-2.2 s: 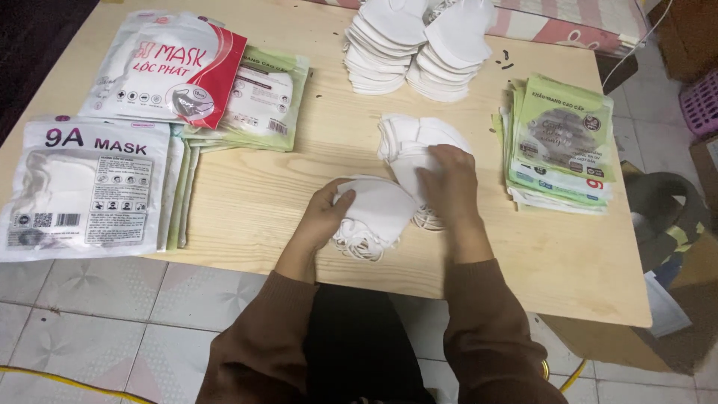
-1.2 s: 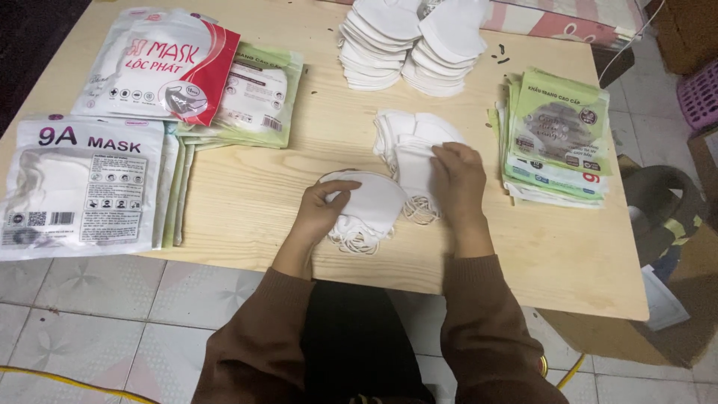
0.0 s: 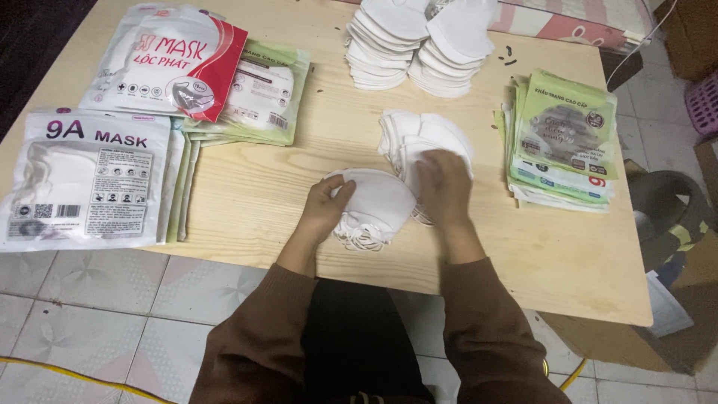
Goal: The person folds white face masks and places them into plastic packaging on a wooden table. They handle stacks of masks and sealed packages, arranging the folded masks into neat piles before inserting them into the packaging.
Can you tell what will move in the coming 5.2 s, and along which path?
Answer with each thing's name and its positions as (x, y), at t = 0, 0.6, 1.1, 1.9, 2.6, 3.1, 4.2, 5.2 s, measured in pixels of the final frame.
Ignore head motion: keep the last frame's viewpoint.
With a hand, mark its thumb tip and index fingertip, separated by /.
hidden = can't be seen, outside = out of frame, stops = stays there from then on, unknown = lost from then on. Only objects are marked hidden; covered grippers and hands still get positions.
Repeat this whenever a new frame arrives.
stack of white face masks: (372, 206) (371, 204) (366, 222) (382, 209) stops
white face mask: hidden (423, 173) (390, 199) hidden hidden hidden hidden hidden
white face mask: hidden hidden hidden (425, 163) (458, 176) (388, 201) (388, 208) hidden
right hand: (421, 162)/(424, 153) (435, 164)/(440, 166) (400, 186)/(408, 170) (431, 176)/(444, 152) (482, 160)/(496, 158) (402, 182)/(410, 172) (393, 188)/(395, 178) (434, 175)/(441, 165)

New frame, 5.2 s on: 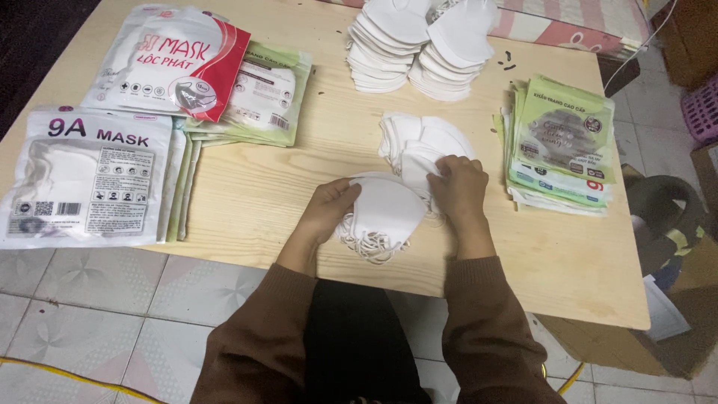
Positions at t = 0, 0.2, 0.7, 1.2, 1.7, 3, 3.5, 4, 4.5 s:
white face mask: (421, 168) (428, 173) (389, 205) (386, 208) hidden hidden hidden hidden hidden
white face mask: hidden hidden hidden hidden hidden hidden (425, 172) (455, 180) (395, 208)
right hand: (433, 177)/(440, 167) (435, 171)/(445, 169) (397, 190)/(399, 181) (394, 184)/(394, 182) (427, 176)/(439, 165) (406, 175)/(403, 172) (436, 171)/(446, 161) (474, 159)/(482, 158) (402, 191)/(405, 178)

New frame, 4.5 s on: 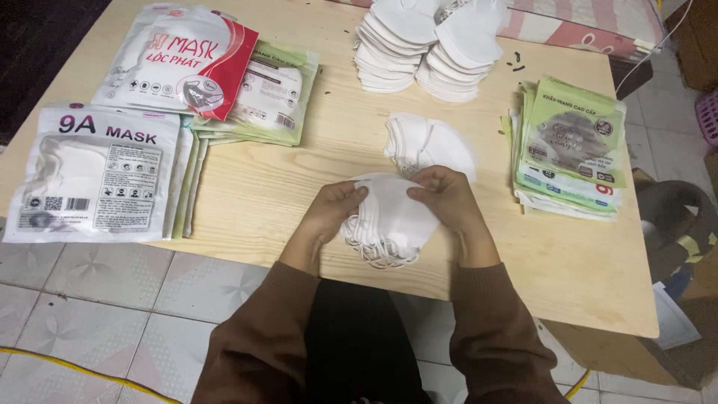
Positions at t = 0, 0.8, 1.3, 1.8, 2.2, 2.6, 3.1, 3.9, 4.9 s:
white face mask: hidden hidden hidden (447, 153) (445, 169) (396, 202) (398, 202) hidden hidden
white face mask: hidden hidden hidden hidden hidden hidden hidden (459, 142) (377, 193)
left hand: (366, 190)/(373, 185) (368, 191)/(373, 184) (374, 194)/(376, 187) (372, 194)/(375, 185) (370, 193)/(372, 185) (368, 190)/(371, 184) (373, 190)/(373, 184) (367, 192)/(365, 182) (340, 178)/(344, 173)
right hand: (407, 193)/(411, 180) (410, 193)/(413, 180) (402, 195)/(404, 186) (453, 166)/(471, 151) (452, 162)/(460, 158) (407, 190)/(410, 184) (438, 159)/(439, 158) (482, 139)/(486, 140) (417, 190)/(406, 165)

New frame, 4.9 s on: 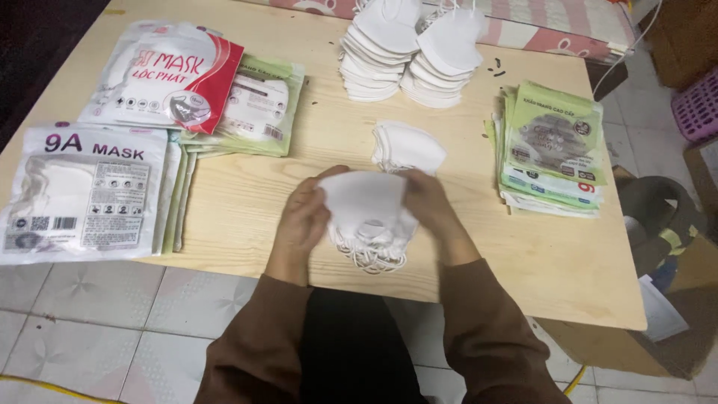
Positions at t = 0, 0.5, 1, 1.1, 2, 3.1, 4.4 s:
stack of white face masks: (378, 233) (390, 215) (407, 175) (404, 175) (390, 163) stops
white face mask: (363, 201) (320, 178) (357, 209) (359, 209) (347, 216) (352, 221) (359, 214)
left hand: (326, 188)/(329, 183) (286, 176)/(291, 168) (333, 187)/(338, 180) (333, 187)/(339, 180) (336, 191)/(345, 189) (339, 193)/(349, 188) (335, 190)/(343, 183)
right hand: (403, 197)/(392, 173) (374, 219)/(385, 170) (411, 180)/(425, 154) (413, 177)/(421, 155) (373, 195)/(373, 183) (370, 193)/(370, 185) (426, 170)/(432, 164)

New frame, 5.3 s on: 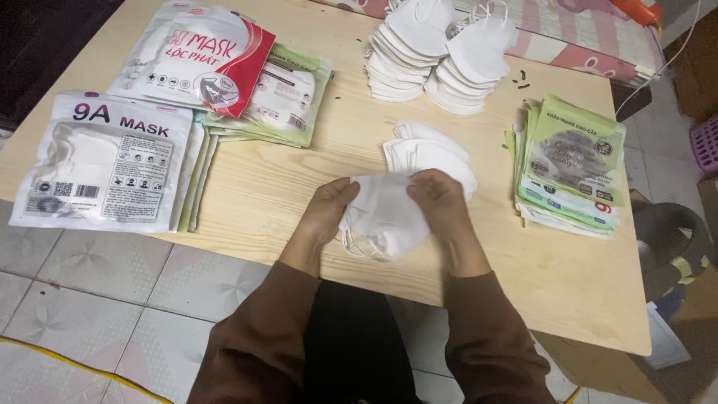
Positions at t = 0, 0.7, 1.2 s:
right hand: (408, 189)/(411, 177) (406, 183)/(406, 174) (391, 192)/(392, 185)

